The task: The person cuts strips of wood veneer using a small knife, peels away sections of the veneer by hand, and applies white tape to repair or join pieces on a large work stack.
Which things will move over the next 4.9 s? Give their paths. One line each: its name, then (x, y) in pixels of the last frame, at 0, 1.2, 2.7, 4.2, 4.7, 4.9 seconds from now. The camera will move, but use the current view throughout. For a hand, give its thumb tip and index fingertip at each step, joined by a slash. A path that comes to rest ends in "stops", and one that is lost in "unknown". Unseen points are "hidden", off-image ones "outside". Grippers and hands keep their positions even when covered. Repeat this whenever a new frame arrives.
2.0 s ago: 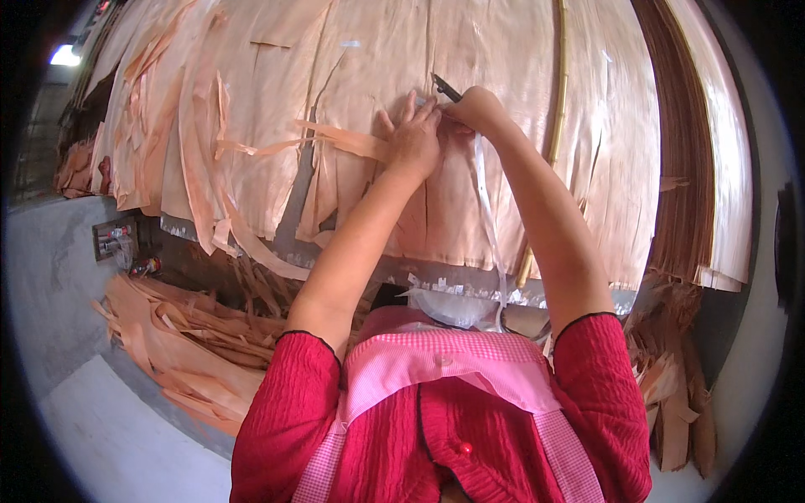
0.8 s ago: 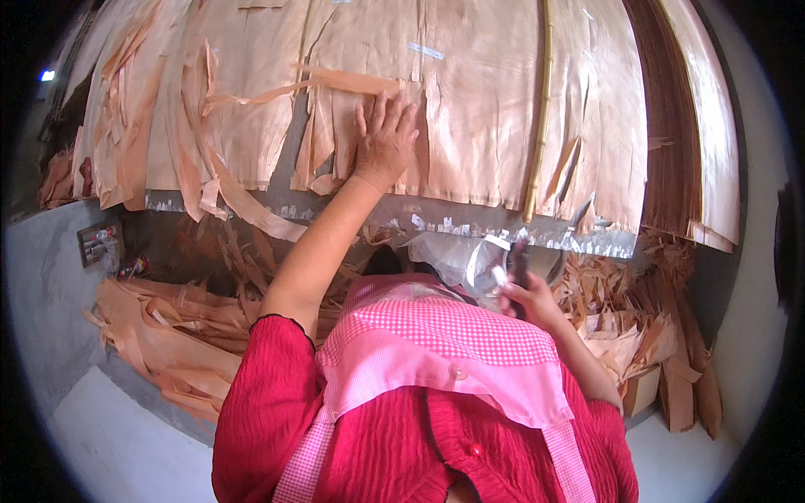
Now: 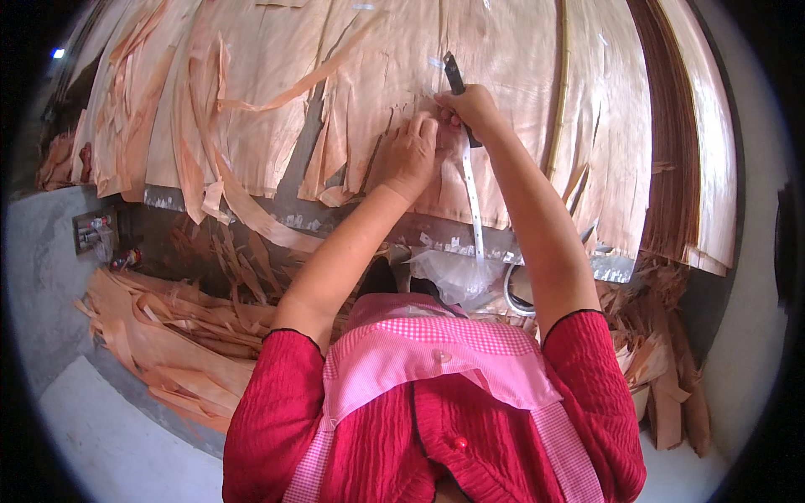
small black knife: (458, 91) (484, 258) (447, 173) (624, 311) (641, 140) (600, 120)
white tape strip: (472, 191) (455, 260) (451, 233) (603, 300) (641, 188) (602, 157)
narrow curled veneer strip: (299, 88) (196, 100) (196, 100) hidden hidden hidden
left hand: (443, 147)/(435, 120) (441, 209)/(451, 176) (422, 215)/(413, 174) (569, 176)/(590, 156) (580, 138)/(578, 123) (583, 131)/(581, 109)
right hand: (438, 97)/(442, 106) (471, 249)/(463, 243) (432, 195)/(434, 193) (610, 304)/(608, 296) (628, 146)/(624, 154) (587, 129)/(593, 140)

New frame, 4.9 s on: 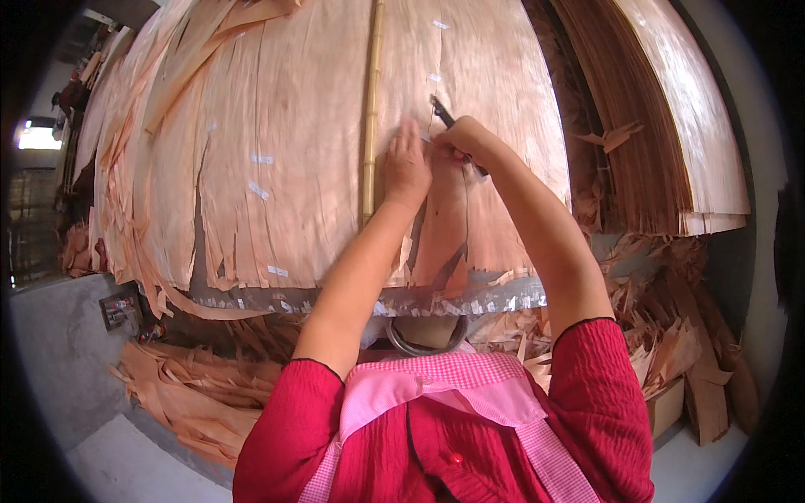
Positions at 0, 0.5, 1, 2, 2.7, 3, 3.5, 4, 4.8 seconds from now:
small black knife: (449, 122) (436, 131) (529, 267) (537, 304) (535, 314) (527, 317) (526, 311) (435, 281) (218, 199)
white tape strip: (468, 163) (490, 225) (514, 310) (522, 345) (511, 320) hidden hidden hidden hidden
large veneer sheet with knot hole: (262, 10) (262, 10) (262, 10) (262, 10) (262, 10) (262, 10) (262, 10) (262, 10) (170, 35)
long forked veneer strip: hidden hidden hidden hidden hidden hidden hidden (172, 73) (210, 132)
left hand: (431, 145)/(418, 122) (432, 155)/(432, 143) (421, 224)/(427, 201) (414, 250)/(422, 229) (494, 241)/(504, 214) (512, 232)/(521, 205) (498, 244)/(509, 224) (165, 200)/(158, 186) (200, 230)/(195, 201)
right hand: (435, 141)/(446, 150) (444, 153)/(451, 157) (504, 283)/(501, 277) (518, 305)/(519, 305) (524, 305)/(519, 306) (518, 305)/(516, 308) (516, 301)/(516, 296) (566, 342)/(566, 334) (200, 190)/(217, 183)

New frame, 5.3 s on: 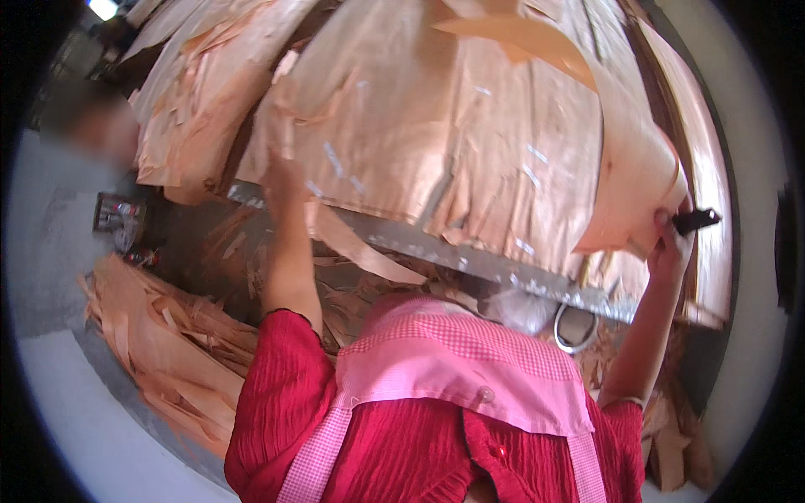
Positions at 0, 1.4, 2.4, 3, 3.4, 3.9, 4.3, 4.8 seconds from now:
small black knife: (693, 221) (639, 305) (472, 222) (453, 201) (434, 211) (563, 308) (564, 281) (662, 280)
large veneer sheet with knot hole: (541, 48) (547, 19) (429, 66) (436, 83) (427, 87) (457, 48) stops
long forked veneer strip: (629, 176) (534, 230) (535, 248) (546, 253) (540, 259) (552, 259) (582, 263) (624, 261)
left hand: (302, 158)/(278, 151) (358, 76)/(375, 75) (446, 206)/(445, 197) (433, 181)/(437, 167) (436, 184)/(438, 161) (474, 208)/(485, 178) (516, 304)/(521, 302) (514, 229)/(521, 224)
right hand: (660, 214)/(670, 185) (648, 311)/(645, 308) (462, 228)/(463, 223) (446, 220)/(463, 200) (432, 229)/(453, 203) (556, 292)/(549, 301) (551, 275)/(550, 278) (658, 277)/(658, 275)

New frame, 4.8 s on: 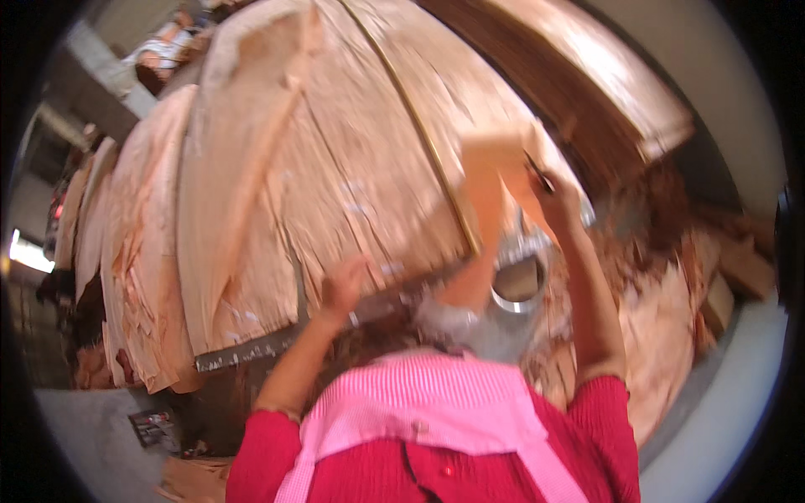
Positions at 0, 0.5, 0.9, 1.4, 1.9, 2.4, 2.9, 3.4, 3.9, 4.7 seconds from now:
small black knife: (540, 175) (642, 369) (585, 310) (466, 211) (276, 141) (321, 105) (544, 177) (496, 221) (343, 172) (370, 281)
large veneer sheet with knot hole: (239, 176) (239, 176) (239, 176) (208, 180) (219, 247) (227, 251) (281, 240) (339, 221) (343, 228) (343, 228)
long forked veneer strip: (493, 195) (625, 317) hidden hidden hidden hidden hidden hidden hidden hidden
left hand: (362, 269)/(364, 261) (402, 279)/(408, 275) (288, 236)/(266, 216) (172, 290)/(174, 278) (158, 445)/(156, 438) (149, 437)/(145, 430) (121, 305)/(119, 303) (315, 275)/(303, 251) (330, 165)/(324, 152) (349, 202)/(353, 180)
right hand: (531, 177)/(532, 175) (635, 360)/(639, 355) (622, 377)/(627, 375) (448, 223)/(452, 204) (261, 143)/(265, 134) (303, 103)/(306, 96) (525, 157)/(530, 150) (484, 226)/(492, 222) (341, 176)/(343, 169) (378, 303)/(378, 273)

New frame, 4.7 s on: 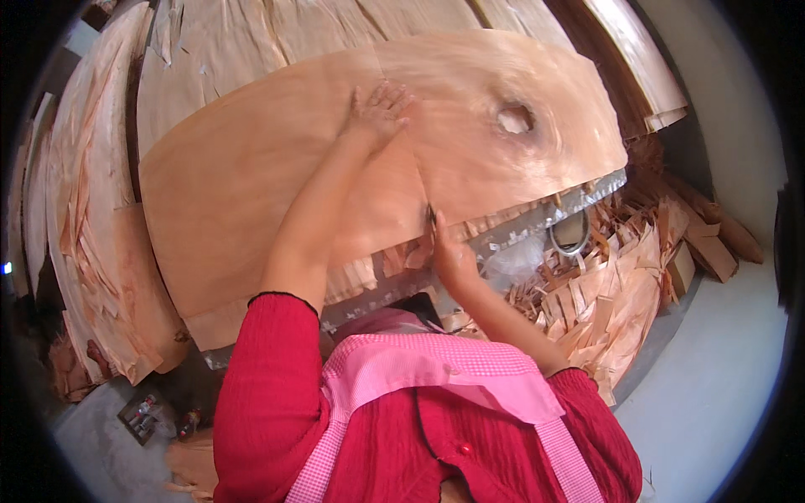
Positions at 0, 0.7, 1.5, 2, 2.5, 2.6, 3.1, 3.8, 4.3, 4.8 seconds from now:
small black knife: (431, 224) (491, 255) (503, 207) (509, 178) (542, 170) (554, 148) (556, 52) (397, 92) (443, 88) (477, 86)
large veneer sheet with knot hole: (396, 157) (396, 157) (396, 157) (396, 157) (533, 110) (543, 107) (534, 35) (526, 32) hidden hidden
plain rectangular veneer piece: hidden (251, 233) (658, 201) (368, 154) (337, 134) (332, 135) (308, 150) (320, 160) (395, 144) (412, 169)
left hand: (402, 123)/(407, 96) (262, 199)/(259, 207) (501, 179)/(510, 167) (278, 216)/(252, 195) (245, 206)/(241, 181) (239, 214)/(236, 187) (244, 253)/(240, 220) (255, 231)/(247, 205) (241, 126)/(233, 96) (315, 198)/(302, 171)
right hand: (441, 249)/(444, 215) (476, 262)/(473, 246) (533, 195)/(526, 186) (487, 179)/(485, 171) (524, 168)/(525, 160) (540, 140)/(540, 132) (543, 32)/(553, 30) (392, 124)/(401, 122) (513, 13)/(513, 22) (466, 108)/(471, 104)

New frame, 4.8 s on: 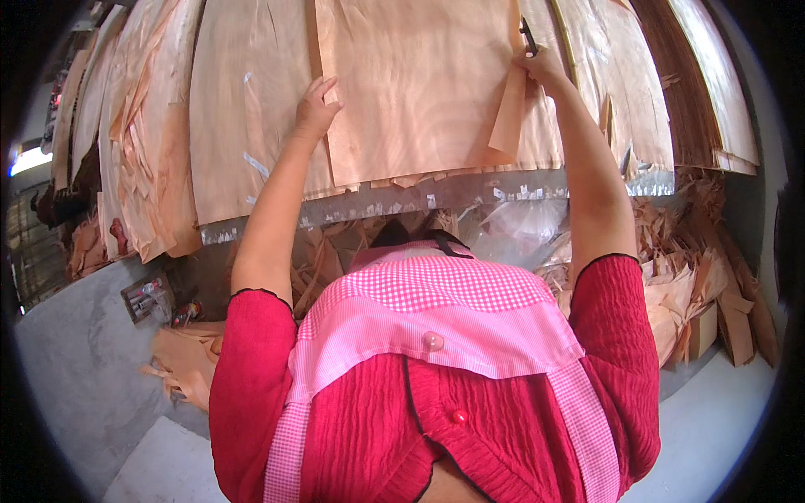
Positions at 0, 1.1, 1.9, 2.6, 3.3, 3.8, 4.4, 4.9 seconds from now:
small black knife: (530, 40) (392, 77) (363, 231) (420, 41) (533, 97) (412, 100) (582, 103) (469, 67)
plain rectangular veneer piece: (421, 82) (319, 17) (319, 17) (319, 17) (424, 63) (390, 31) (426, 74) (426, 74)
left hand: (340, 104)/(335, 78) (364, 22)/(373, 6) (378, 52)/(386, 15) (369, 54)/(380, 20) (404, 34)/(410, 22) (402, 39)/(401, 22) (425, 48)/(419, 22) (432, 55)/(441, 35)
right hand: (513, 58)/(521, 57) (390, 82)/(396, 76) (365, 245)/(373, 213) (434, 45)/(424, 36) (526, 103)/(555, 89) (446, 114)/(450, 111) (576, 111)/(580, 103) (467, 80)/(478, 62)

